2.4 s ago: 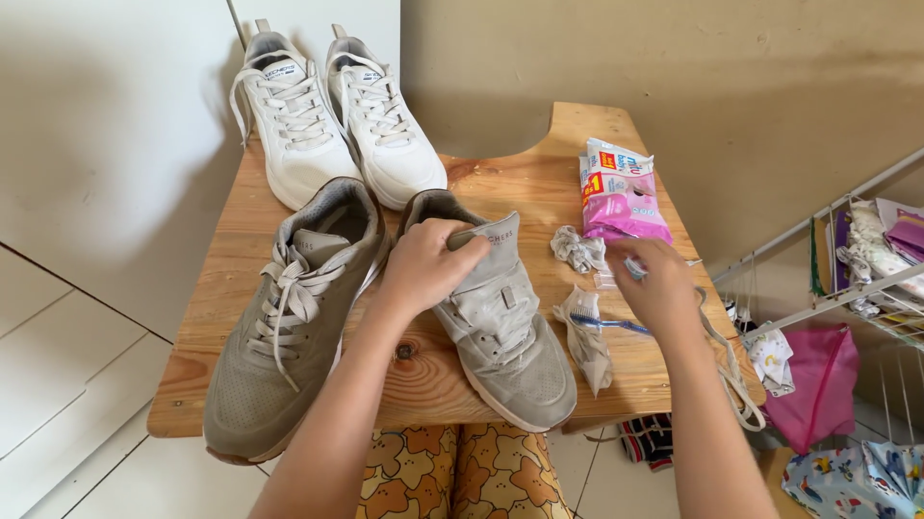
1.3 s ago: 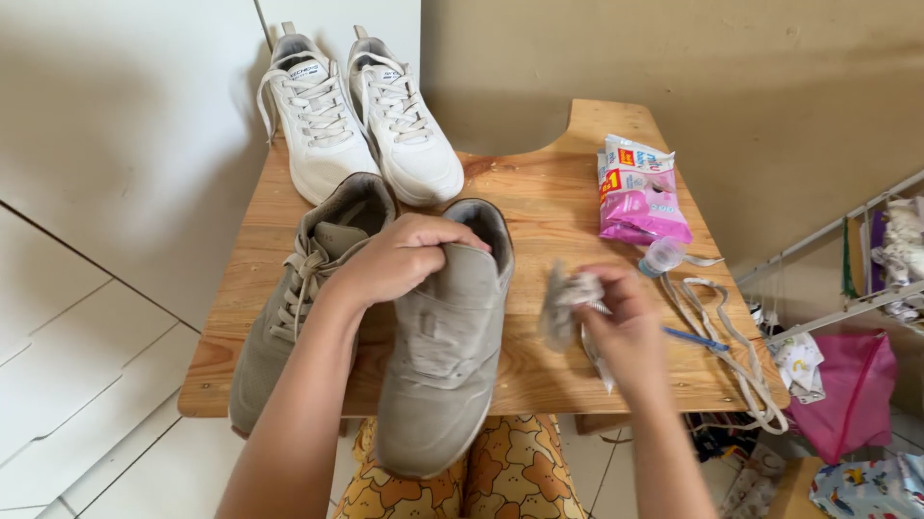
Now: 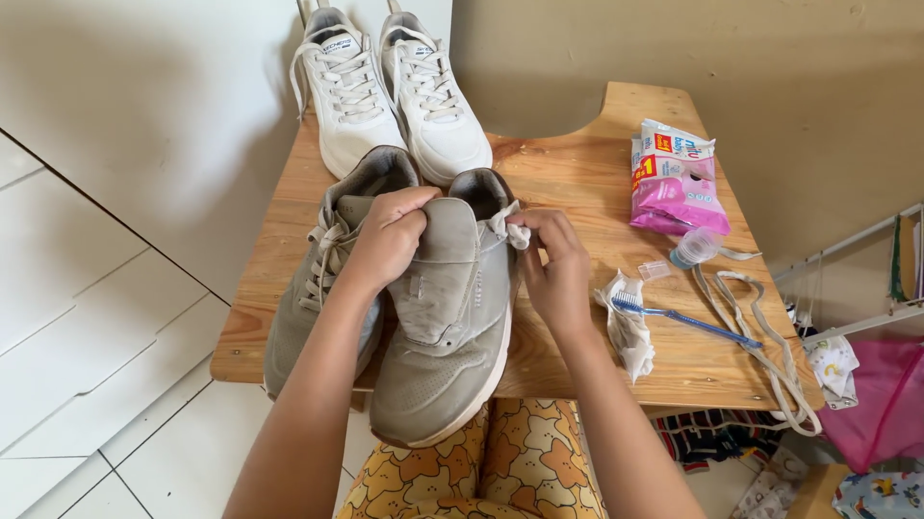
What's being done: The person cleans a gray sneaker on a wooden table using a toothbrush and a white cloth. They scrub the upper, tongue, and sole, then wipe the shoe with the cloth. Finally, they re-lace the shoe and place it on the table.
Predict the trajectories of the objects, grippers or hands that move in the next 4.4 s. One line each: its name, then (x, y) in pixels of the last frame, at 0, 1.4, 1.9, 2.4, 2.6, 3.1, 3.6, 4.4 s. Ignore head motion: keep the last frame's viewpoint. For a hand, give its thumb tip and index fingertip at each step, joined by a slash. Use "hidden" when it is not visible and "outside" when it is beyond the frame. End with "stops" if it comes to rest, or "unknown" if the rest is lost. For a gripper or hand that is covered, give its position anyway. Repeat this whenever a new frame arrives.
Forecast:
gray sneaker without laces: (448, 310) (450, 310) (455, 302) (493, 313) (498, 311) (497, 307) (491, 318) (498, 322)
crumpled white wipe: (508, 226) (514, 262) (427, 413) (487, 369) (472, 393) (498, 419) (570, 400) (567, 410)
left hand: (421, 216)/(447, 208) (416, 217)/(437, 214) (424, 218)/(441, 220) (496, 227)/(511, 221) (512, 237)/(514, 246) (506, 231)/(499, 229) (465, 239)/(451, 255) (452, 327)/(445, 304)
right hand: (529, 245)/(518, 223) (517, 280)/(515, 268) (474, 411)/(446, 397) (514, 402)/(480, 375) (505, 416)/(471, 390) (535, 414)/(502, 401) (594, 425)/(566, 404) (595, 434)/(573, 403)

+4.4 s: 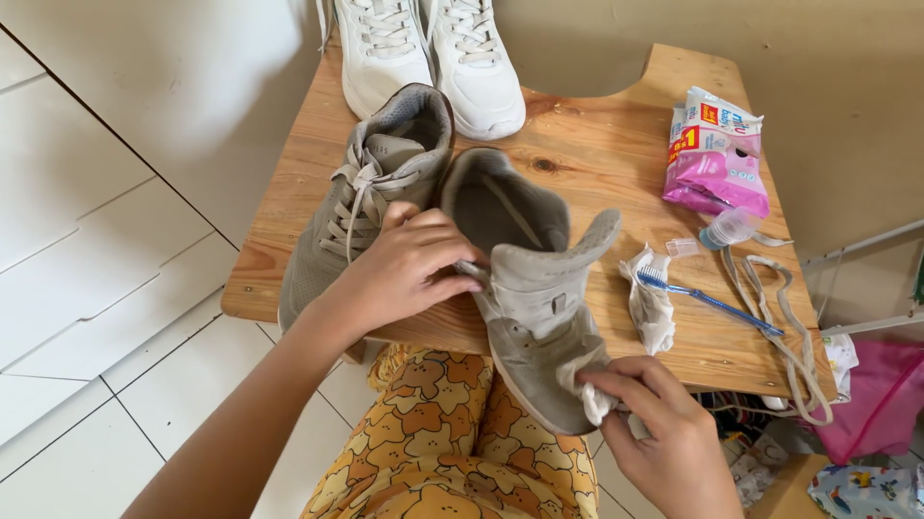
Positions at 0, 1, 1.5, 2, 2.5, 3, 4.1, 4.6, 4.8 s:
gray sneaker without laces: (527, 288) (528, 296) (521, 299) (531, 302) (563, 288) (584, 268) (511, 271) (511, 268) (531, 275)
crumpled white wipe: (588, 385) (570, 308) (568, 309) (568, 295) (643, 284) (572, 422) (534, 311) (628, 199) (656, 264)
left hand: (478, 288)/(473, 264) (521, 221)/(514, 225) (480, 255)/(493, 247) (452, 333)/(449, 345) (594, 287)/(571, 303) (599, 274)/(580, 288) (463, 305)/(470, 298) (479, 335)/(484, 305) (465, 389)/(477, 325)
right hand: (612, 411)/(594, 378) (597, 332)/(593, 305) (578, 332)/(567, 304) (582, 317)/(573, 286) (629, 316)/(637, 291) (593, 381)/(585, 365) (562, 324)/(547, 302) (632, 211)/(637, 189) (671, 260)/(669, 231)

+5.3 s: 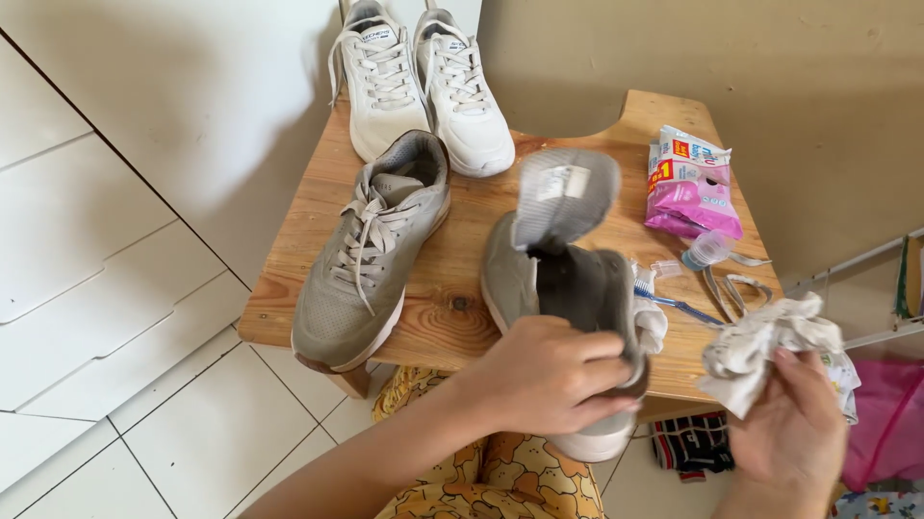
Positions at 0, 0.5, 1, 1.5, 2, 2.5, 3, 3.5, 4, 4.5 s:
gray sneaker without laces: (566, 303) (665, 245) (584, 204) (569, 195) (545, 189) (539, 185) (532, 182) (509, 174) (534, 226) (620, 264)
crumpled white wipe: (765, 350) hidden (610, 261) (613, 181) (524, 310) (524, 301) (493, 335) (721, 326) (769, 309) (834, 330)
left hand: (635, 411)/(614, 381) (712, 211)/(682, 163) (611, 116)/(604, 102) (583, 112)/(578, 93) (542, 88)/(540, 82) (536, 83)/(534, 76) (516, 74)/(514, 74) (481, 60)/(482, 68) (522, 136)/(530, 116) (613, 264)/(641, 217)
right hand: (787, 356)/(791, 311) (857, 312)/(888, 298) (610, 273)/(601, 261) (632, 215)/(615, 199) (523, 326)/(523, 314) (526, 311)/(530, 306) (505, 347)/(504, 337) (717, 321)/(727, 305) (727, 307)/(720, 275) (777, 326)/(770, 287)

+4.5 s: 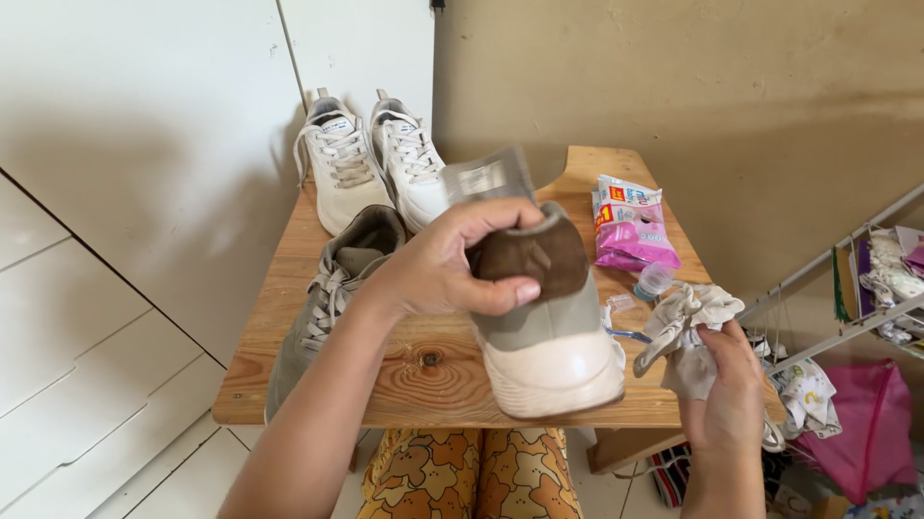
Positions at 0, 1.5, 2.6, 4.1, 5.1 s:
gray sneaker without laces: (537, 296) (480, 274) (494, 279) (446, 309) (432, 320)
crumpled white wipe: (687, 329) (630, 340) stops
blue toothbrush: hidden (617, 269) (591, 327) (530, 351) (524, 291)
left hand: (531, 296)/(549, 254) (488, 280)/(484, 249) (520, 285)/(514, 259) (411, 359)/(403, 336) (341, 368)/(341, 350)
right hand: (709, 332)/(698, 298) (671, 290)/(670, 280) (630, 321)/(615, 355) (541, 346)/(535, 369) (541, 286)/(536, 307)

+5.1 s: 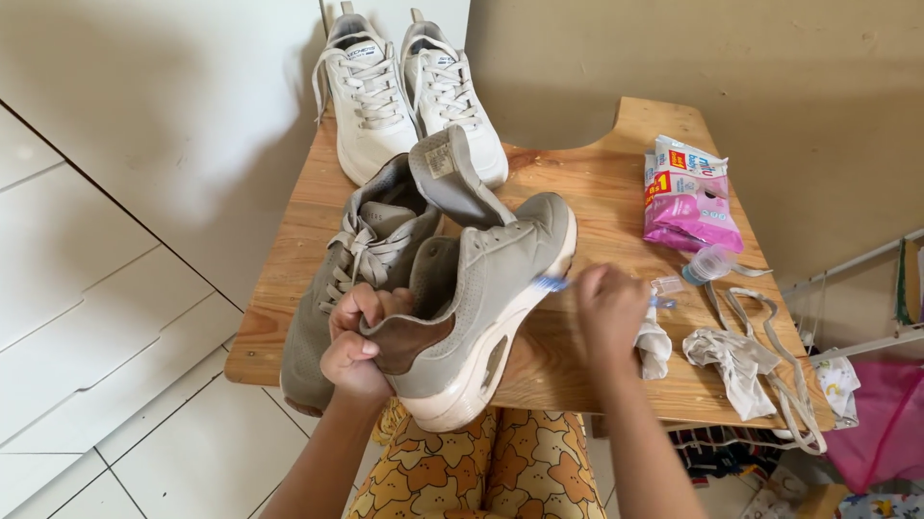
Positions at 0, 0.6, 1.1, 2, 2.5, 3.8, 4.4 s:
gray sneaker without laces: (474, 303) (472, 294) (472, 290) (467, 283) (466, 281) (492, 299) (515, 309)
blue toothbrush: (603, 293) (595, 267) (620, 254) (614, 247) (602, 217) (704, 248) (781, 363)
left hand: (370, 349)/(370, 329) (367, 331)/(367, 314) (371, 322)/(373, 306) (372, 318)/(374, 302) (368, 312)/(371, 296) (410, 361)/(411, 354) (535, 309)/(530, 310)
right hand: (594, 271)/(583, 293) (593, 229)/(594, 257) (599, 234)/(592, 264) (598, 223)/(590, 246) (596, 189)/(597, 215) (708, 227)/(687, 263) (781, 323)/(762, 364)

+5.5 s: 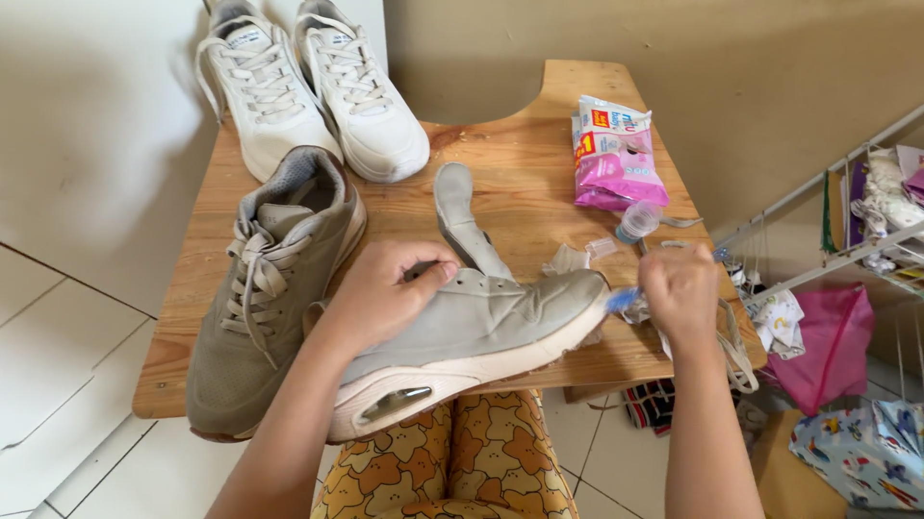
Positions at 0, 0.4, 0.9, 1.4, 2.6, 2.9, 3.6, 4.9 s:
gray sneaker without laces: (462, 334) (460, 338) (455, 335) (460, 338) (466, 355) (472, 346) (545, 241) (462, 277)
blue toothbrush: (667, 280) (651, 281) (650, 279) (678, 267) (698, 285) (721, 304) (725, 337) (623, 261)
left hand: (454, 270)/(458, 269) (455, 271)/(462, 267) (448, 272)/(453, 269) (455, 279)/(460, 275) (470, 287)/(474, 285) (494, 294)/(500, 287) (526, 191)/(537, 192) (471, 242)/(457, 165)
right hand: (650, 262)/(647, 295) (638, 267)/(636, 290) (636, 264)/(634, 290) (645, 255)/(648, 285) (672, 258)/(672, 291) (704, 271)/(694, 306) (742, 318)/(708, 352) (584, 301)/(589, 275)

